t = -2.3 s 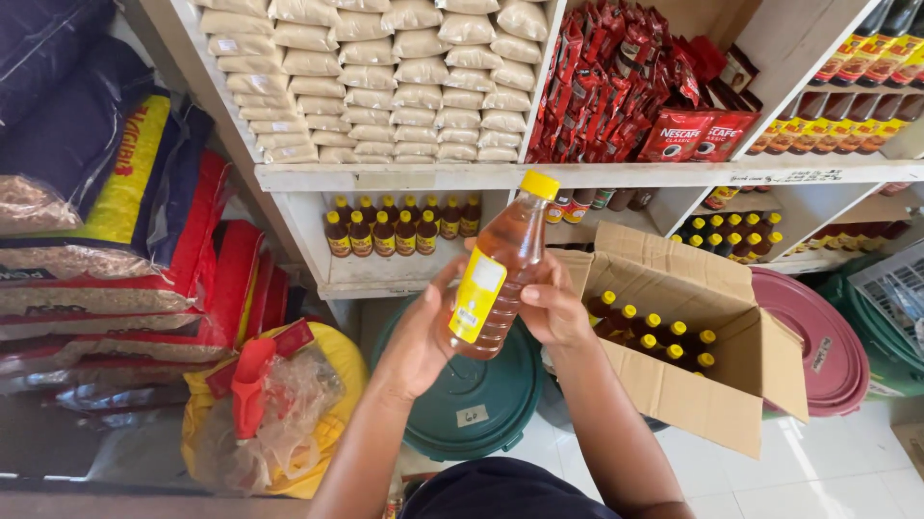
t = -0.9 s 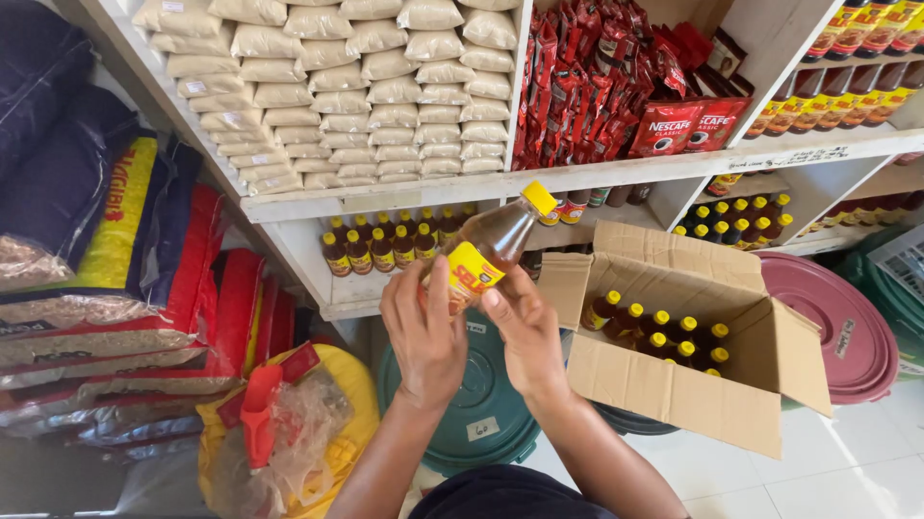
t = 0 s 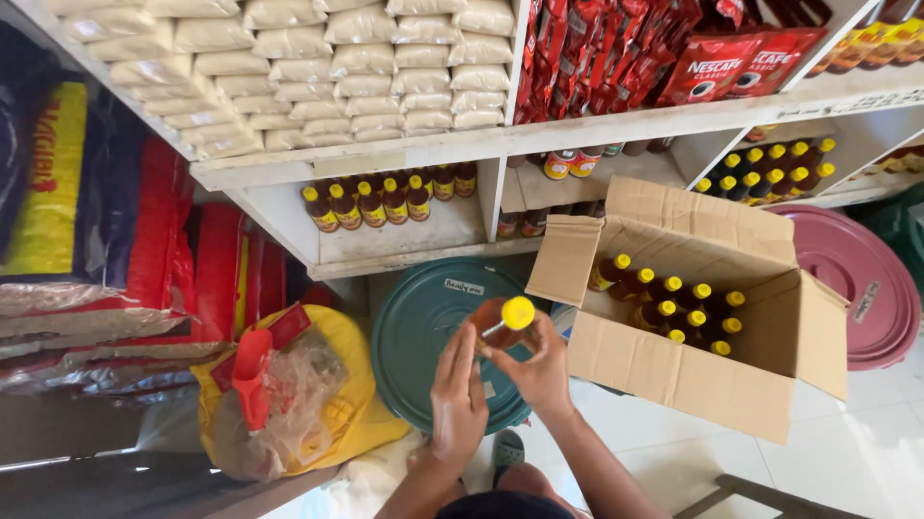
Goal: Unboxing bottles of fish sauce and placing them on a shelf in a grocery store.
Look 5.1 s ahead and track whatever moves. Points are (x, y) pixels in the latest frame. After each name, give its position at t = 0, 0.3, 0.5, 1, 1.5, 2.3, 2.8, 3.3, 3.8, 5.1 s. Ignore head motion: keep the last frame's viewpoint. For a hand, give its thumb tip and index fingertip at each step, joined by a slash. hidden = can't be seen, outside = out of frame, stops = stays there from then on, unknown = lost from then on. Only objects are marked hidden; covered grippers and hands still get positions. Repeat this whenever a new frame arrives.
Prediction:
yellow-capped fish sauce bottle: (498, 323) (484, 315) (467, 291) (449, 229) (437, 197) (435, 198) (443, 195) stops
yellow-capped fish sauce bottle: (670, 334) (670, 334) (670, 334) (670, 334) (670, 334) (670, 334) (670, 334) (670, 334) (670, 334) (714, 291)
left hand: (471, 364)/(469, 325) (468, 363)/(459, 320) (459, 334)/(449, 299) (443, 262)/(436, 234) (436, 233)/(429, 209) (442, 233)/(428, 211) (438, 235)/(426, 213) (452, 284)/(453, 273) (556, 339)/(558, 326) (574, 342)/(580, 333)
right hand: (487, 352)/(511, 311) (474, 349)/(496, 311) (460, 318)/(482, 290) (441, 242)/(460, 225) (431, 205)/(450, 189) (429, 208)/(446, 191) (446, 215)/(457, 193) (459, 285)/(458, 274) (641, 322)/(643, 302) (727, 294)/(735, 284)

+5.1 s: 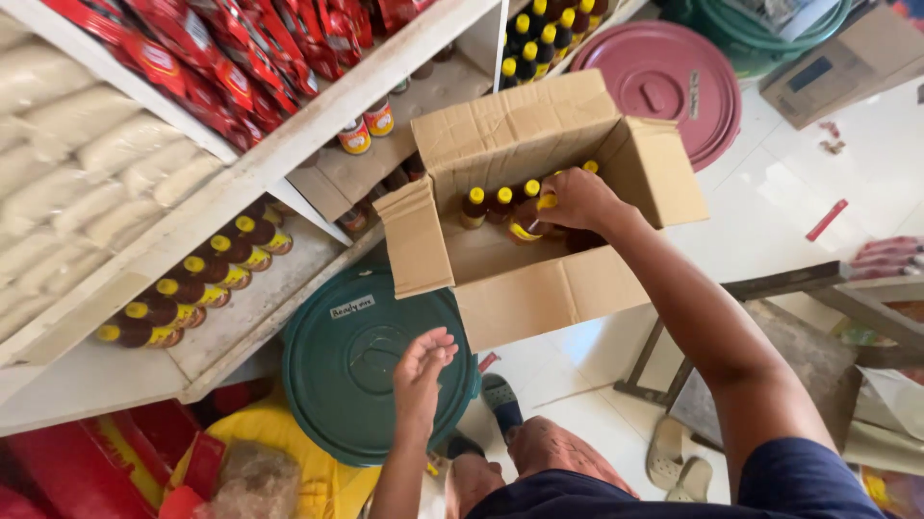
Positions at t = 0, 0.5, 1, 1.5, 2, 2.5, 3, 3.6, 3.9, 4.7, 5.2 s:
yellow-capped fish sauce bottle: (534, 218) (434, 313) outside outside outside (159, 513) (218, 483) (207, 448) (129, 441) outside (285, 428)
left hand: (440, 349)/(443, 333) (421, 420)/(371, 378) outside/(181, 518) outside outside outside outside outside outside outside (309, 480)/(254, 471)
right hand: (545, 216)/(548, 199) (406, 290)/(438, 250) outside outside outside outside outside/(205, 459) (204, 482)/(195, 410) (117, 498)/(80, 462) outside (275, 483)/(277, 407)

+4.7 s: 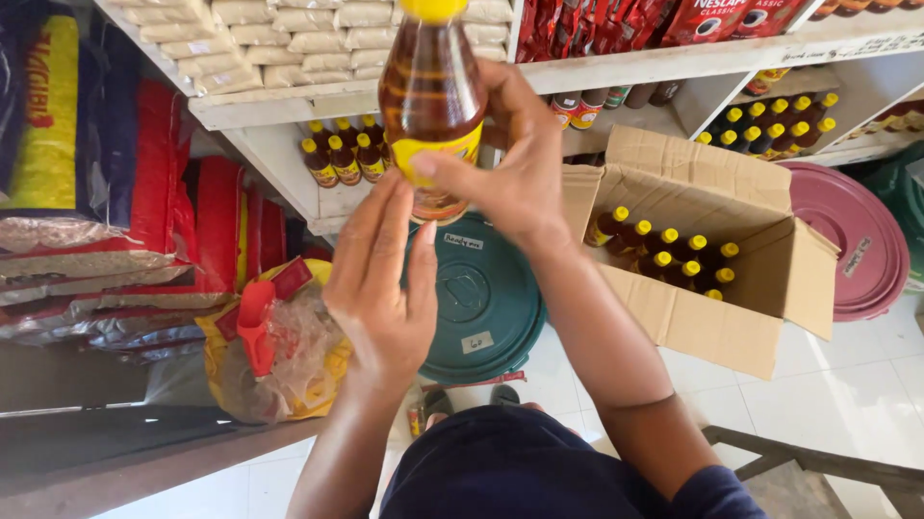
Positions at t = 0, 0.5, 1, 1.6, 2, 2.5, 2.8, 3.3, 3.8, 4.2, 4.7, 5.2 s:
yellow-capped fish sauce bottle: (432, 112) (455, 191) (449, 203) (462, 171) (457, 155) (457, 157) (457, 160) (465, 148) stops
yellow-capped fish sauce bottle: (606, 226) (606, 226) (606, 226) (606, 226) (606, 226) (606, 226) (606, 226) (606, 226) (606, 226) (606, 226) (606, 226) (630, 216)
left hand: (429, 227)/(407, 188) (437, 274)/(418, 238) (443, 260)/(438, 226) (456, 198)/(453, 178) (455, 180)/(454, 165) (453, 189)/(449, 167) (453, 195)/(449, 171) (451, 197)/(453, 178) (451, 254)/(457, 245) (560, 280)/(566, 274) (586, 281)/(592, 277) (578, 287)/(583, 283)
right hand: (421, 164)/(445, 74) (426, 253)/(452, 212) (441, 234)/(461, 216) (456, 178)/(476, 163) (449, 161)/(471, 144) (452, 166)/(469, 151) (465, 182)/(466, 166) (462, 189)/(468, 175) (459, 246)/(464, 235) (598, 281)/(604, 260) (644, 214)/(654, 197) (633, 217)/(637, 204)

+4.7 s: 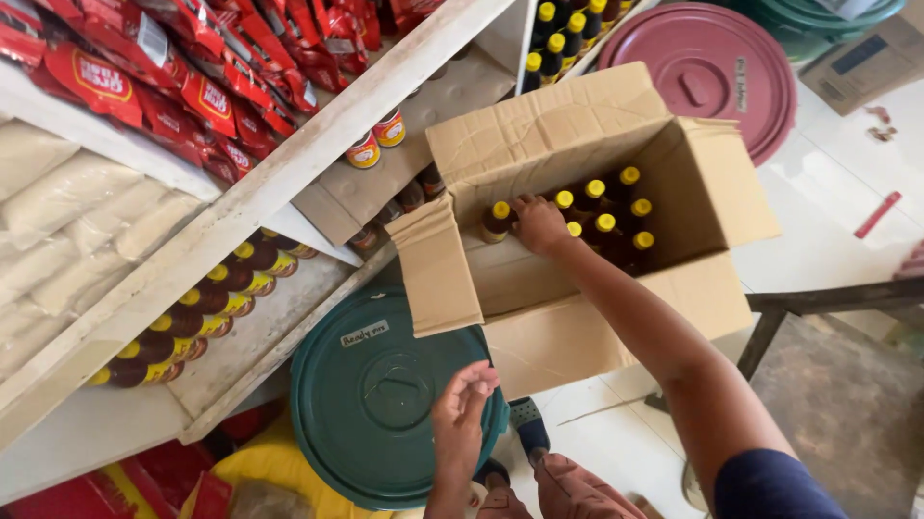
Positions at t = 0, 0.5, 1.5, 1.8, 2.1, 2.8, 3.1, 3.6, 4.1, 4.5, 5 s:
yellow-capped fish sauce bottle: (495, 223) (497, 227) outside outside outside outside outside outside outside outside outside
left hand: (482, 383)/(486, 367) (480, 385)/(484, 371) outside outside outside outside outside outside outside outside outside
right hand: (506, 228)/(505, 203) (500, 227)/(496, 212) outside unknown

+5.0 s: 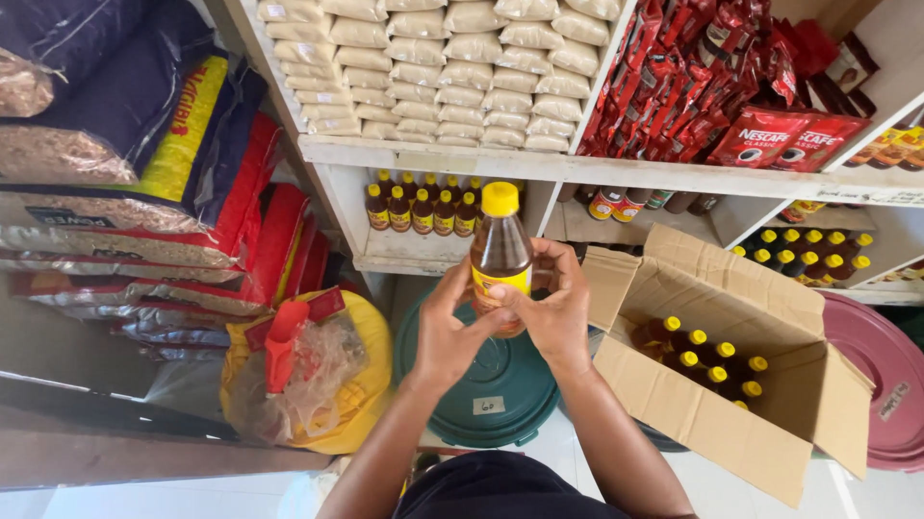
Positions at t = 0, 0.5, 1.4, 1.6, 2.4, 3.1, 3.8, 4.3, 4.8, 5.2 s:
yellow-capped fish sauce bottle: (501, 261) (510, 282) (492, 321) (485, 315) (503, 236) (508, 229) stops
left hand: (511, 311)/(482, 245) (496, 324)/(504, 287) (494, 357)/(478, 319) (484, 346)/(469, 312) (504, 253)/(493, 231) (507, 245)/(497, 225) (507, 246)/(500, 226) (496, 293)/(496, 282) (569, 340)/(572, 335) (571, 349)/(577, 348)
right hand: (491, 288)/(528, 245) (550, 264)/(545, 266) (496, 356)/(505, 330) (488, 342)/(497, 321) (506, 267)/(513, 248) (505, 258)/(514, 238) (502, 255)/(510, 240) (491, 330)/(503, 308) (696, 339)/(698, 316) (663, 322)/(680, 303)

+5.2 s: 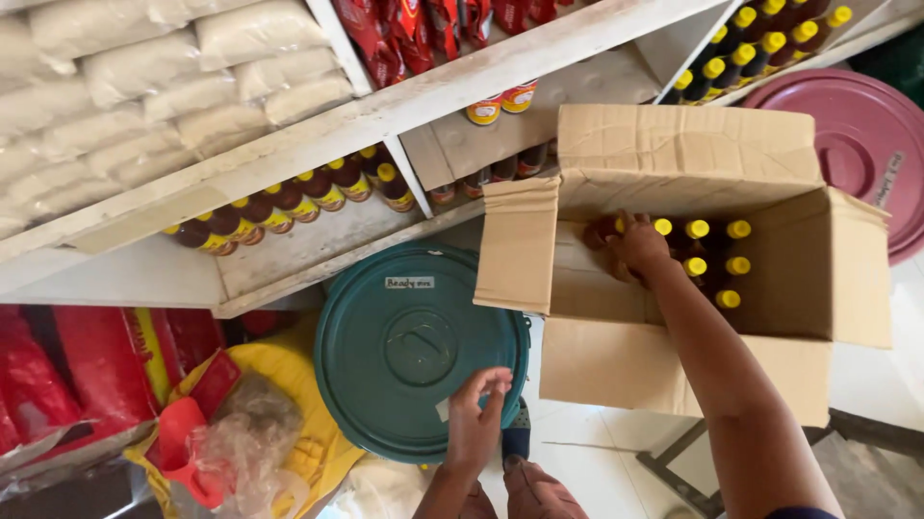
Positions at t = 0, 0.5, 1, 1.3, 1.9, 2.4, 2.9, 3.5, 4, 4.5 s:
yellow-capped fish sauce bottle: (603, 232) (612, 237) (695, 294) (667, 453) outside outside outside outside outside (304, 518)
left hand: (500, 381)/(506, 373) (493, 394)/(498, 383) (541, 423)/(548, 408) (582, 483)/(546, 410) outside outside outside outside outside outside
right hand: (607, 238)/(619, 205) (612, 239)/(615, 225) (726, 280)/(745, 248) (703, 410)/(720, 358) outside outside outside outside outside/(281, 503) outside/(320, 417)

